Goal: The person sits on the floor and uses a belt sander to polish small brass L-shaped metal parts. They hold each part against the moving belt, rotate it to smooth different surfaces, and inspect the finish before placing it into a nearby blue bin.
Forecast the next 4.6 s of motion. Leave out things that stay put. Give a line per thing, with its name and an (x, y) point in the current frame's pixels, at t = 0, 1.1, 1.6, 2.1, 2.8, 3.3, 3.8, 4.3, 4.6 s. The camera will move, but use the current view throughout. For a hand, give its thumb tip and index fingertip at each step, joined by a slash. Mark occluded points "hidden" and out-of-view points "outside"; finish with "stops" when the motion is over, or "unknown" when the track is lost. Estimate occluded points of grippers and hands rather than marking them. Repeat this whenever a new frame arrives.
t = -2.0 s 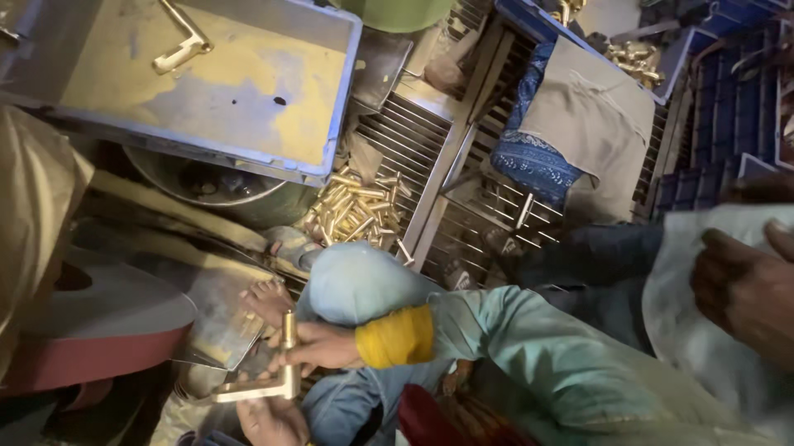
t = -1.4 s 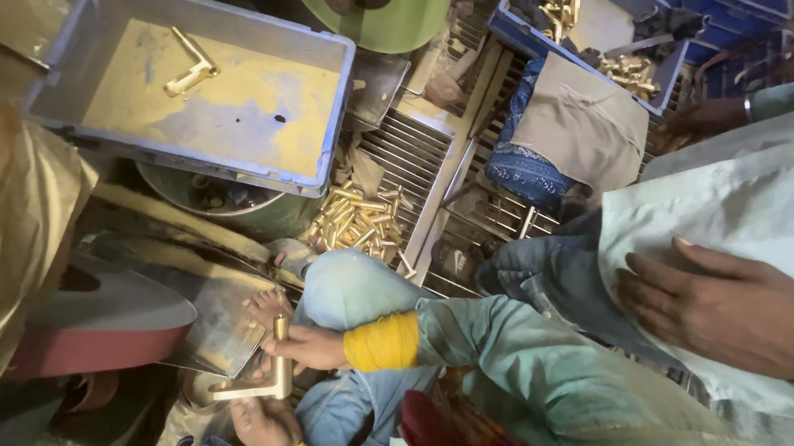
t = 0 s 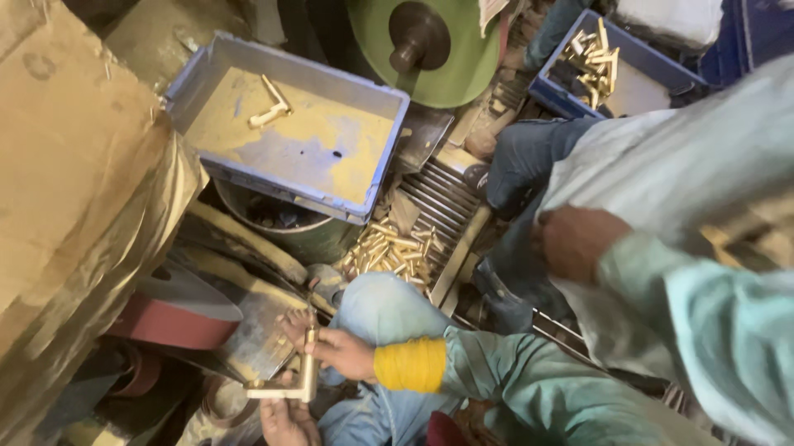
brass L-shaped handle: (301, 385) (303, 384) (304, 385) (308, 369) (308, 365) (265, 409) outside outside outside
left hand: (273, 393)/(270, 377) (268, 389)/(267, 370) (305, 385)/(285, 377) (343, 365)/(304, 353) (332, 370)/(293, 355) (287, 392)/(256, 399) (247, 435)/(230, 438) outside outside
right hand: (309, 348)/(300, 349) (309, 401)/(299, 385) (313, 398)/(297, 387) (325, 373)/(312, 362) (320, 367)/(313, 350) (318, 327)/(312, 317) (355, 325)/(345, 325) (364, 310)/(356, 307) (363, 305)/(356, 301)

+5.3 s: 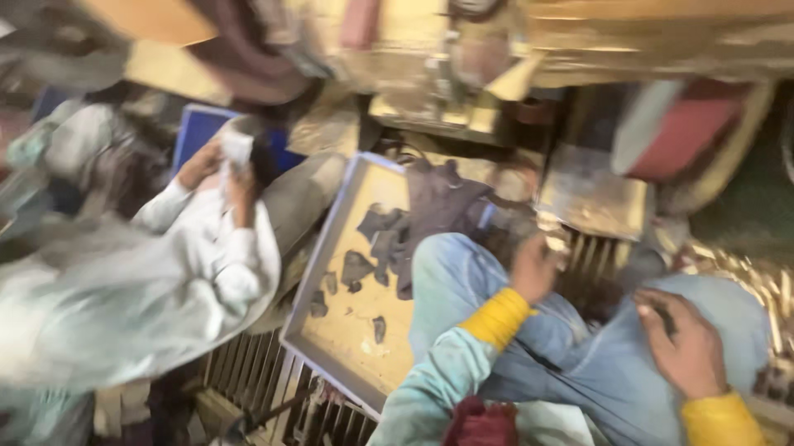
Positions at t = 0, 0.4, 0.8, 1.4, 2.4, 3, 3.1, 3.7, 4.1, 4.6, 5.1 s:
brass L-shaped handle: (553, 237) (564, 246) (571, 253) (579, 264) (585, 253) (569, 250) (568, 248) (562, 254) (564, 252) stops
left hand: (564, 251)/(563, 239) (578, 256)/(579, 231) (588, 257)/(584, 234) (607, 269)/(589, 246) (599, 260)/(590, 226) (571, 257)/(570, 233) (570, 258)/(570, 235) (571, 262)/(567, 244) (572, 266)/(575, 246) (571, 264)/(570, 245) (573, 264)/(567, 235)
right hand: (643, 309)/(642, 293) (578, 266)/(578, 247) (567, 248)/(579, 227) (558, 250)/(562, 229) (583, 247)/(592, 222) (567, 255)/(580, 243) (567, 256)/(577, 242) (570, 259)/(565, 244) (573, 259)/(563, 245) (562, 263)/(571, 247) (565, 259)/(573, 243)

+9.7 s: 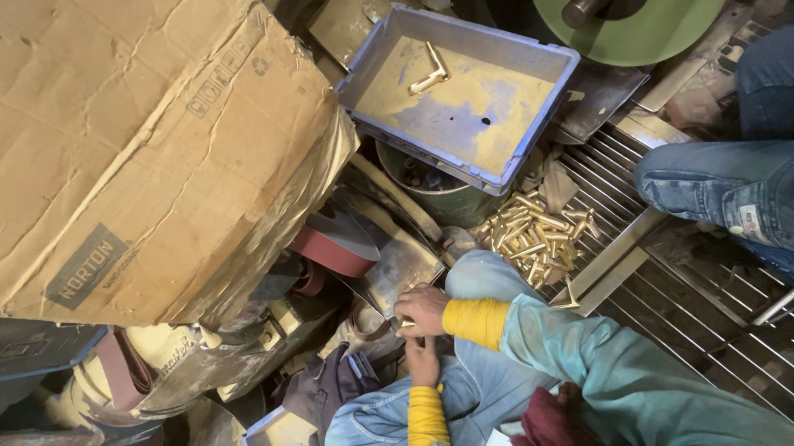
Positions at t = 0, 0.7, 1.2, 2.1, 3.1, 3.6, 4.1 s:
left hand: (431, 327)/(425, 318) (434, 329)/(420, 320) (426, 325)/(411, 319) stops
right hand: (402, 336)/(404, 317) (401, 325)/(412, 315) (404, 330)/(401, 320) (401, 337)/(399, 320) (404, 332)/(390, 325) (404, 329)/(398, 316) (402, 329)/(396, 317)

